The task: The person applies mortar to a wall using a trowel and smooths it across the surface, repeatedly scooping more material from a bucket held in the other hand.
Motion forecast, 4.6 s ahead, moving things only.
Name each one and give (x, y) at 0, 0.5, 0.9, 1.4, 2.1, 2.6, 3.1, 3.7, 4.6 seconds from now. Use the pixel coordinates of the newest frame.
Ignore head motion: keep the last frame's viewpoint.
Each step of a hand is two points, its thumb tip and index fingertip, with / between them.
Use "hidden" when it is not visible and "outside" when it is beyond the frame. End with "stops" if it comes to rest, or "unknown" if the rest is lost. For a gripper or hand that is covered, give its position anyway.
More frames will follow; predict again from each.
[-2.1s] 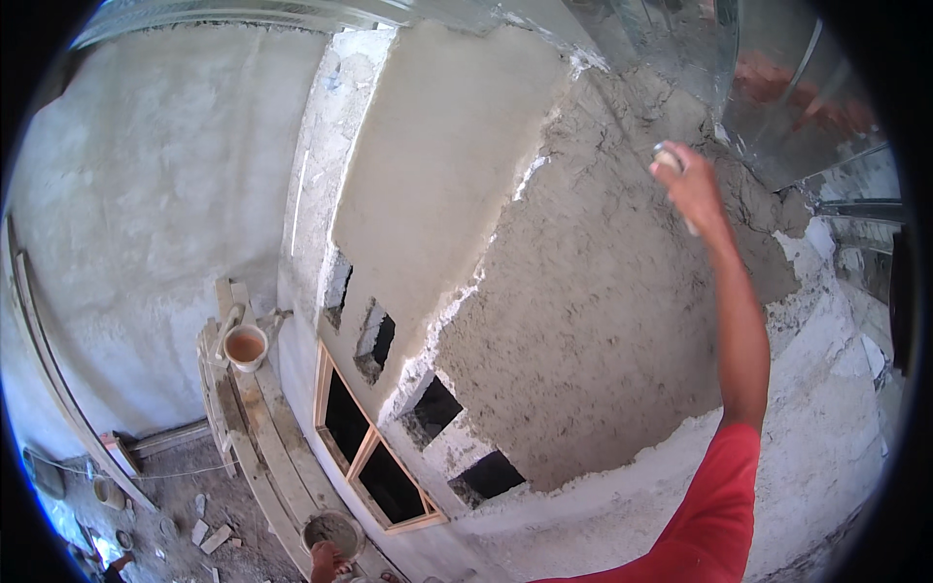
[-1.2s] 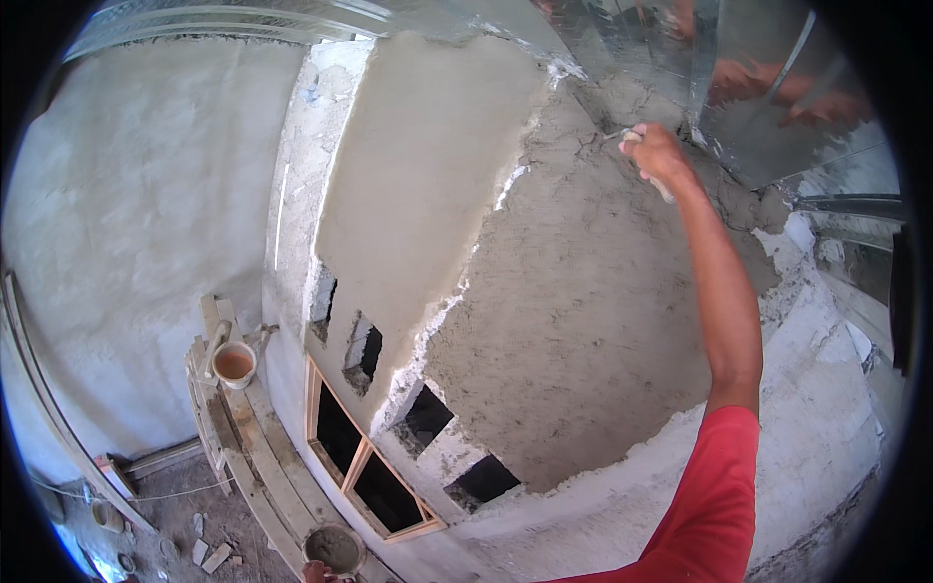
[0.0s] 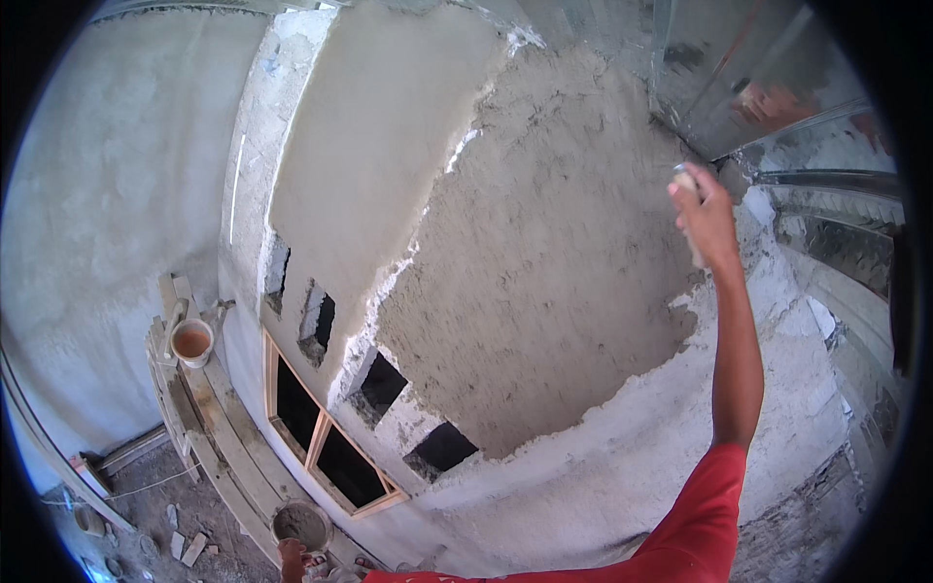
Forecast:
steel trowel with wooden handle: (679, 169) (381, 502) (342, 526) (318, 527) (312, 522) (350, 436) (428, 337) (585, 188) (513, 234)
left hand: (295, 540)/(295, 538) (367, 572)/(364, 559) (377, 567)/(376, 566) (377, 567)/(377, 565) (374, 566)/(374, 563) (339, 546)/(334, 540) (299, 529)/(300, 527) (293, 551)/(293, 549) (290, 551)/(291, 550)
right hand: (671, 190)/(676, 171) (420, 505)/(413, 493) (357, 523)/(357, 522) (327, 529)/(328, 524) (335, 529)/(334, 520) (395, 459)/(393, 436) (513, 353)/(501, 315) (575, 214)/(581, 197) (544, 259)/(553, 240)

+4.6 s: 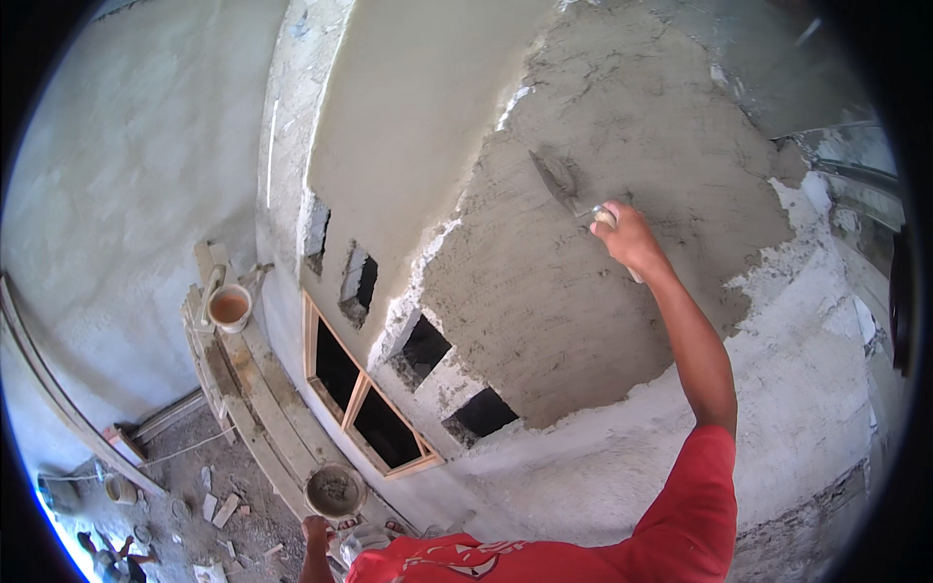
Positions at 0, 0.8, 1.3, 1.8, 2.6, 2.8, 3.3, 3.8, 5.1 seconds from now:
steel trowel with wooden handle: (566, 197) (706, 168) (711, 190) (434, 472) (463, 541) (475, 558) (466, 541) (438, 505) (538, 443)
round mortar bucket: (334, 491) (334, 491) (334, 491) (334, 491) (334, 491) (334, 491) (337, 483) (382, 510) (464, 469)
left hand: (320, 518)/(322, 516) (337, 510)/(337, 510) (313, 528)/(313, 527) (336, 521)/(331, 515) (373, 543)/(369, 538) (368, 532)/(365, 526) (342, 508)/(338, 508) (364, 535)/(355, 529) (423, 489)/(416, 481)
right hand: (598, 225)/(607, 206) (746, 238)/(713, 178) (699, 209)/(702, 194) (472, 486)/(469, 473) (485, 551)/(488, 550) (493, 566)/(497, 566) (480, 558)/(484, 556) (468, 516)/(464, 506) (575, 475)/(578, 456)

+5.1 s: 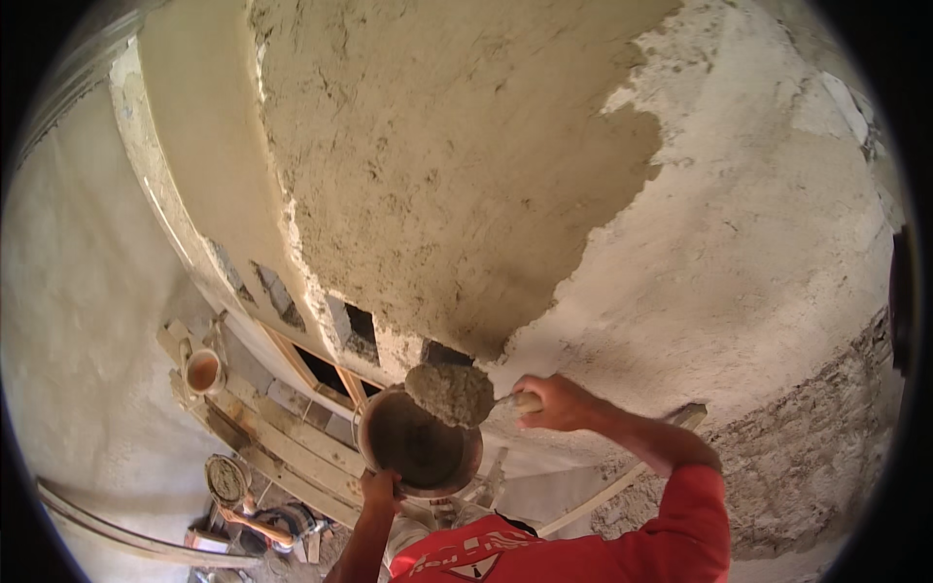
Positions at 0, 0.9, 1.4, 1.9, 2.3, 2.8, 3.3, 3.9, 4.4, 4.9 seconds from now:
steel trowel with wooden handle: (464, 398) (741, 30) (506, 413) (488, 461) (478, 465) (500, 361) (690, 32) (687, 96) (602, 158) (679, 76)
round mortar bucket: (420, 442) (422, 469) (449, 455) (467, 454) (453, 462) (444, 457) (420, 474) stops
left hand: (395, 473)/(388, 466) (398, 496)/(385, 487) (419, 479)/(416, 471) (432, 471)/(430, 460) (424, 484)/(420, 475) (412, 483)/(406, 470) (393, 498)/(382, 487) (403, 503)/(387, 491) stops
right hand: (522, 420)/(521, 395) (786, 89)/(773, 65) (567, 410)/(556, 399) (505, 469)/(498, 455) (522, 472)/(512, 454) (583, 374)/(582, 337) (766, 100)/(724, 62) (745, 146)/(738, 99) (664, 183)/(654, 146) (759, 142)/(749, 105)

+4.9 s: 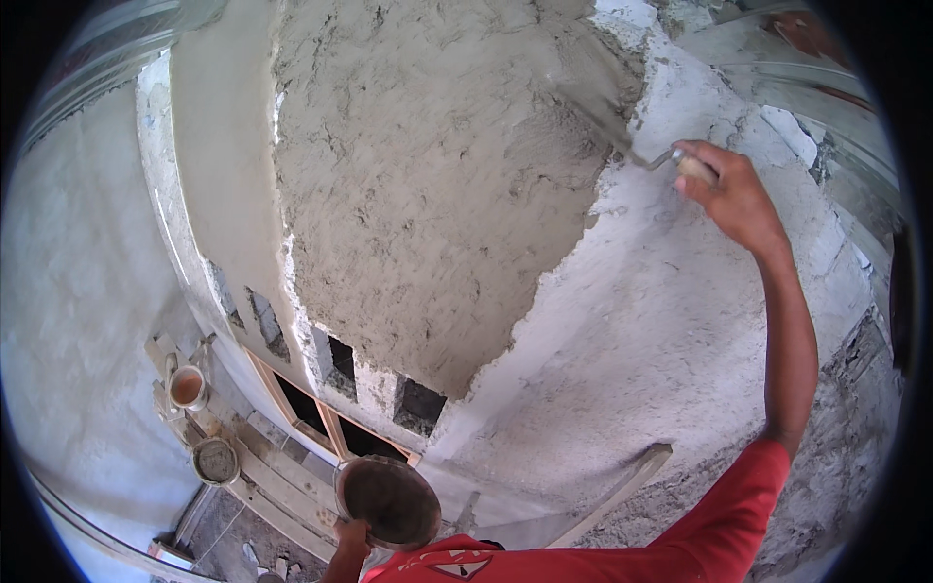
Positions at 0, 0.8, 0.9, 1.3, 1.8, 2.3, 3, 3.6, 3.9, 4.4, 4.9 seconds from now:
steel trowel with wooden handle: (612, 134) (671, 91) (677, 91) (662, 129) (662, 141) (451, 462) (432, 477) (541, 270) (615, 52) (628, 136) (441, 449)
round mortar bucket: (388, 501) (382, 504) (385, 504) (385, 501) (386, 501) (398, 486) (408, 483) (392, 488) (381, 491) (388, 494) (397, 486)
left hand: (365, 525)/(351, 515) (364, 526)/(349, 514) (365, 526)/(350, 514) (362, 520)/(348, 511) (362, 521)/(356, 513) (369, 505)/(366, 498) (378, 506)/(374, 503) (369, 512)/(360, 502) (360, 515)/(347, 506) (367, 519)/(355, 510) (371, 503)/(369, 500)
right hand: (684, 182)/(679, 150) (749, 146)/(746, 109) (750, 149)/(746, 111) (753, 188)/(732, 120) (704, 196)/(704, 164) (498, 457)/(489, 453) (475, 490)/(467, 471) (651, 294)/(643, 240) (684, 97)/(654, 76) (677, 175)/(674, 142) (491, 444)/(481, 439)

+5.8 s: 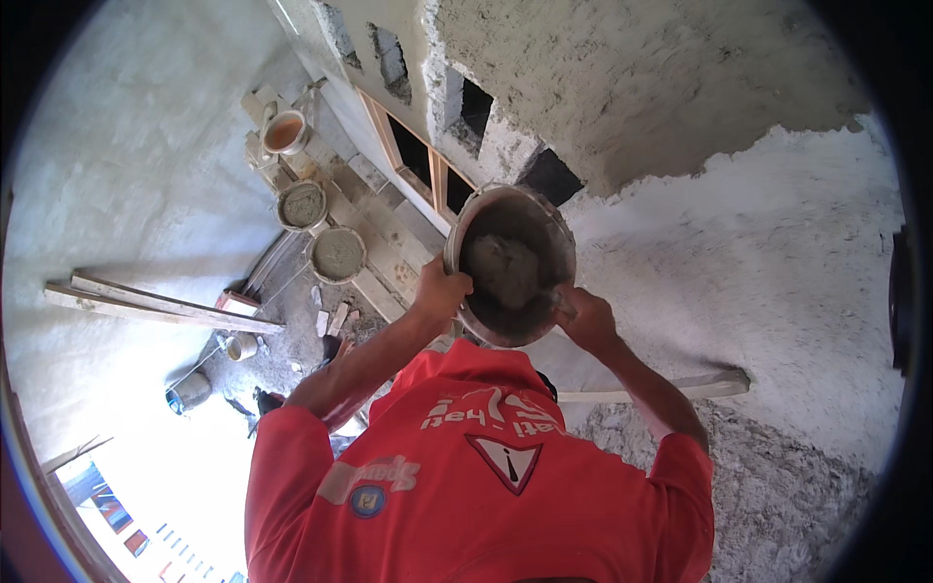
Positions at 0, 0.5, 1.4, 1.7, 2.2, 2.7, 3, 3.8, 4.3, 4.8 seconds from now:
steel trowel with wooden handle: (522, 280) (609, 186) hidden hidden hidden hidden hidden hidden hidden hidden
round mortar bucket: (510, 265) (510, 258) (469, 265) (477, 266) (480, 267) (482, 271) (483, 272) (462, 277) stops
left hand: (467, 278)/(467, 267) (467, 270)/(465, 257) (430, 283)/(423, 263) (439, 285)/(432, 266) (445, 284)/(438, 266) (449, 286)/(440, 268) (452, 289)/(445, 269) (431, 297)/(420, 277) stops
right hand: (555, 313)/(558, 288) (678, 244)/(687, 213) unknown

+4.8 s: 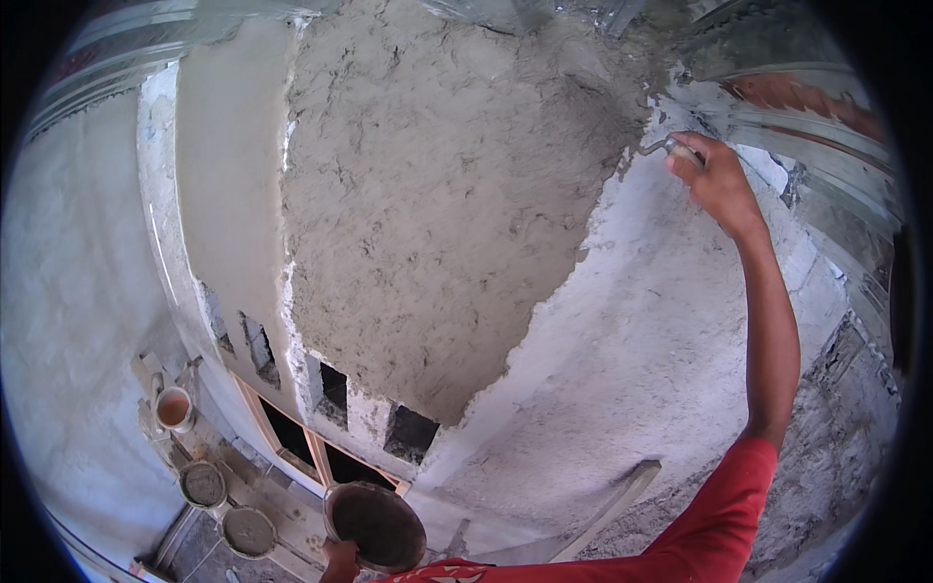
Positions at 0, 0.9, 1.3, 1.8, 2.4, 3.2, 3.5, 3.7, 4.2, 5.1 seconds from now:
steel trowel with wooden handle: (627, 138) (638, 179) (664, 105) (443, 468) (520, 217) (636, 109) (649, 106) (616, 112) (546, 153) (408, 462)
round mortar bucket: (375, 528) (379, 525) (377, 530) (382, 518) (376, 494) (368, 523) (368, 520) (372, 522) (367, 528) (382, 490)
left hand: (353, 546)/(336, 536) (358, 544)/(344, 534) (358, 548)/(342, 540) (360, 535)/(354, 530) (349, 525)/(341, 511) (349, 547)/(331, 534) (350, 544)/(336, 531) (354, 547)/(338, 532) (351, 555)/(338, 540) (350, 515)/(346, 504)
right hand: (672, 160)/(675, 138) (714, 217)/(703, 161) (707, 168)/(710, 146) (499, 451)/(489, 444) (587, 257)/(582, 233) (684, 136)/(689, 124) (708, 146)/(711, 119) (689, 156)/(689, 124) (564, 168)/(562, 161) (445, 470)/(443, 464)

